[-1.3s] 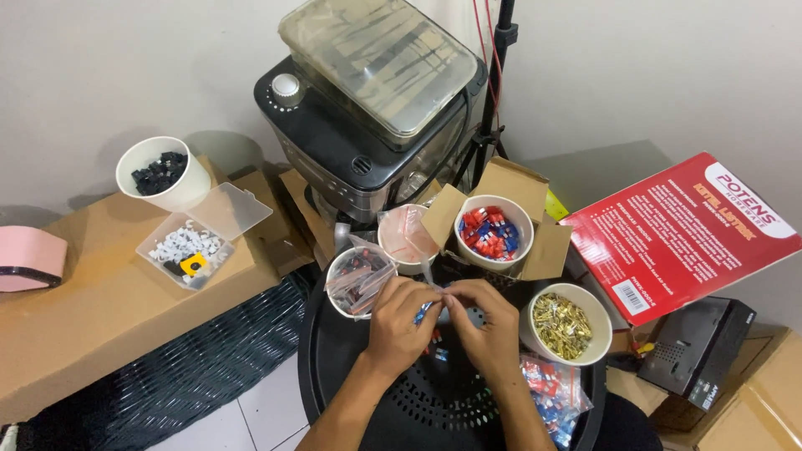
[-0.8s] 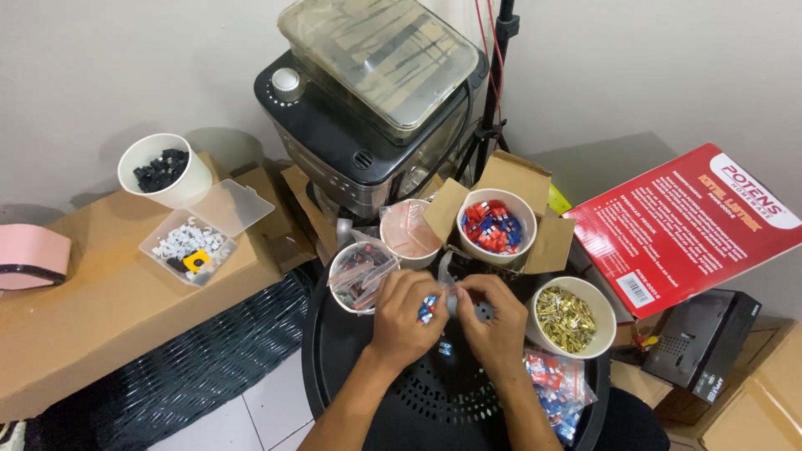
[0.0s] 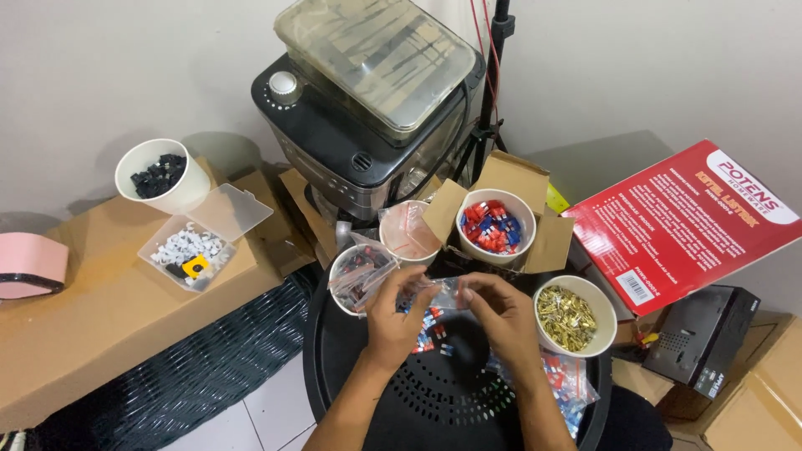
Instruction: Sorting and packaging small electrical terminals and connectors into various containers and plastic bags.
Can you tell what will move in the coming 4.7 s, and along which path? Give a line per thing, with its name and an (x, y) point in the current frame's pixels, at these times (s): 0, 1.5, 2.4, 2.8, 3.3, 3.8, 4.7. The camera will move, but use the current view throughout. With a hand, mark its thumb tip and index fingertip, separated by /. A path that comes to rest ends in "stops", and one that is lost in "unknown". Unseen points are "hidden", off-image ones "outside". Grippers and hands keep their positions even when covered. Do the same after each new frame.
small clear zip bag: (445, 294) (453, 289) (471, 302) (467, 311) (464, 300) (454, 294) (433, 299)
left hand: (436, 291)/(426, 271) (432, 288)/(433, 276) (459, 304)/(460, 303) (459, 305)/(462, 300) (449, 288)/(447, 288) (466, 307)/(446, 267) (460, 303)/(439, 268)
right hand: (462, 293)/(456, 283) (479, 287)/(477, 280) (484, 284)/(480, 282) (463, 299)/(458, 282) (480, 286)/(484, 268) (467, 292)/(470, 271) (455, 305)/(445, 279)

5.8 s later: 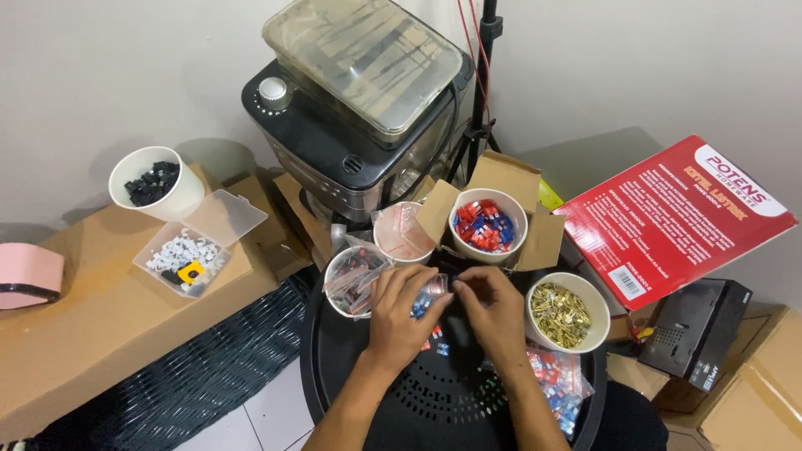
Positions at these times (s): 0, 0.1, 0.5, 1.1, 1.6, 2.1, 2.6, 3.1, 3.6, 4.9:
right hand: (457, 284)/(459, 276) (458, 284)/(462, 277) (449, 289)/(450, 278) (448, 311)/(430, 287) (438, 306)/(436, 300) (463, 281)/(458, 272) (458, 283)/(453, 273) (451, 283)/(444, 277) (441, 321)/(426, 298) (454, 286)/(456, 273)

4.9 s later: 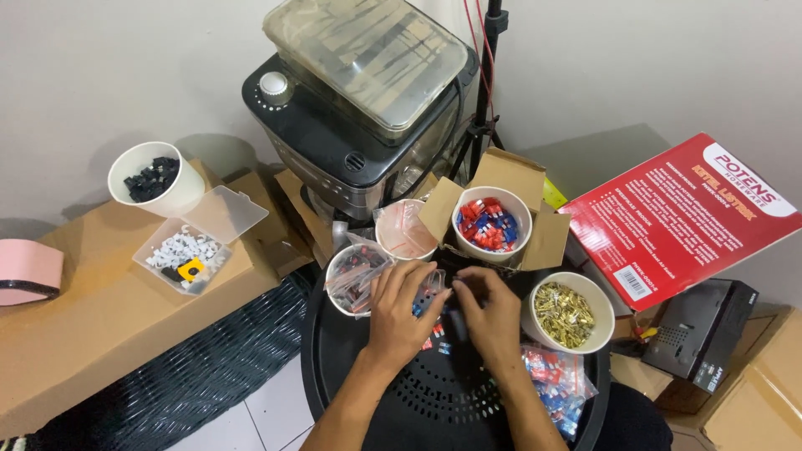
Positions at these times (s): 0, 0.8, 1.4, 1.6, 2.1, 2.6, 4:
small bunch of red connectors: (437, 331) (437, 331) (437, 331) (437, 331) hidden hidden (451, 288)
right hand: (457, 285)/(458, 272) (445, 288)/(449, 280) (451, 283)/(446, 276) (454, 289)/(449, 285) (438, 326)/(439, 303) (434, 325)/(430, 316) (456, 291)/(452, 281)

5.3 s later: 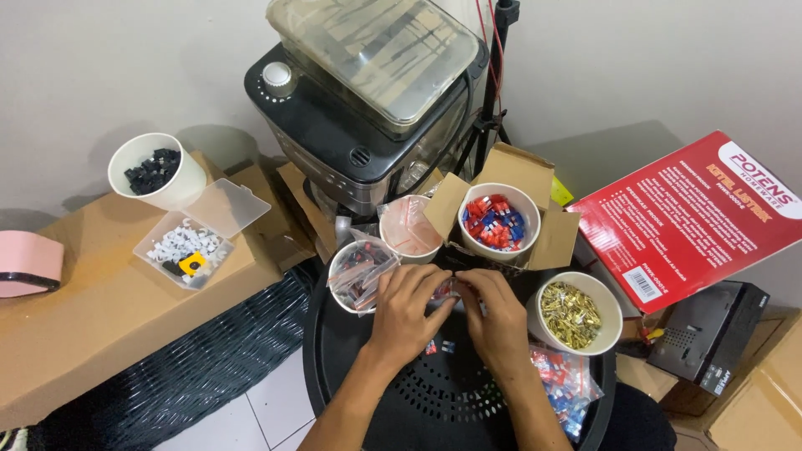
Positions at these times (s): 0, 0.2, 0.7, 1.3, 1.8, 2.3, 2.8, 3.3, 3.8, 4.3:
right hand: (459, 288)/(457, 274) (462, 285)/(461, 274) (458, 291)/(454, 281) (451, 294)/(447, 286) (451, 295)/(447, 288) (464, 322)/(469, 318) (476, 346)/(465, 339) (464, 292)/(464, 286) (449, 300)/(447, 291) (451, 347)/(455, 325)

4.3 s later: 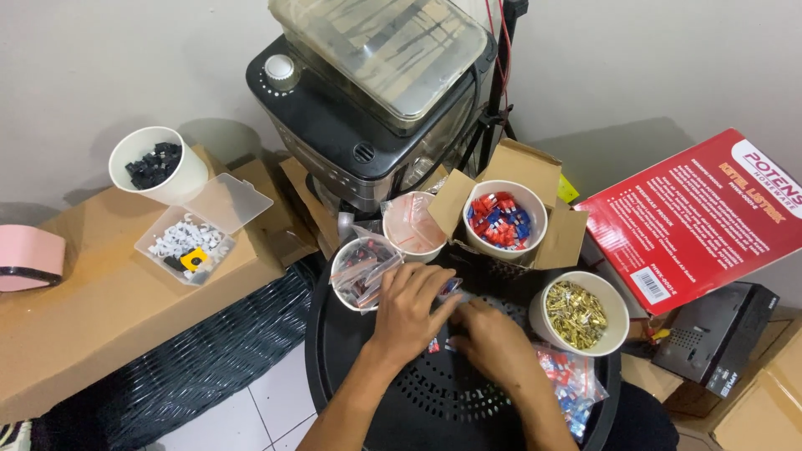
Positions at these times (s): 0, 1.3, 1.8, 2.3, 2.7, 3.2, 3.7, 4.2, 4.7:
blue connector: (451, 343) (453, 294) (453, 291) (452, 291) (452, 293) hidden hidden hidden hidden
right hand: (453, 346)/(458, 324) (459, 298)/(454, 293) (462, 293)/(458, 289) (463, 293)/(459, 286) (461, 292)/(459, 286) (456, 296)/(454, 291) (456, 292)/(453, 289) stops

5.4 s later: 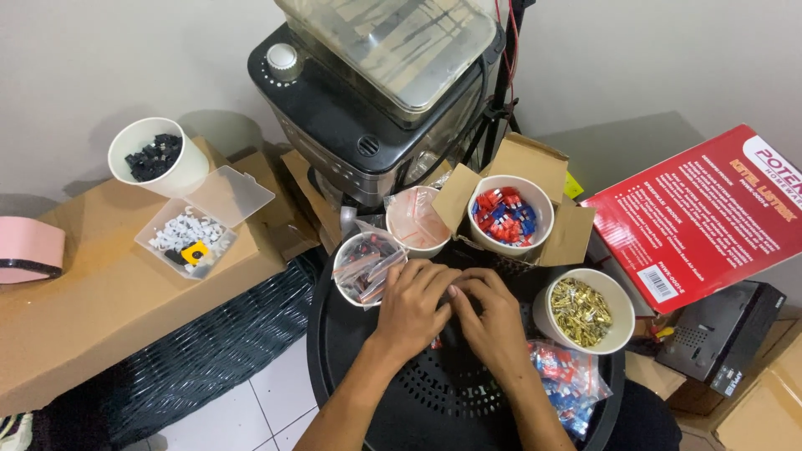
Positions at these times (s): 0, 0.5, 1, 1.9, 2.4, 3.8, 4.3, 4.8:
right hand: (453, 289)/(449, 288) (452, 290)/(446, 284) (455, 289)/(452, 279) (471, 279)/(474, 272) (466, 279)/(459, 274) (458, 286)/(457, 278) stops

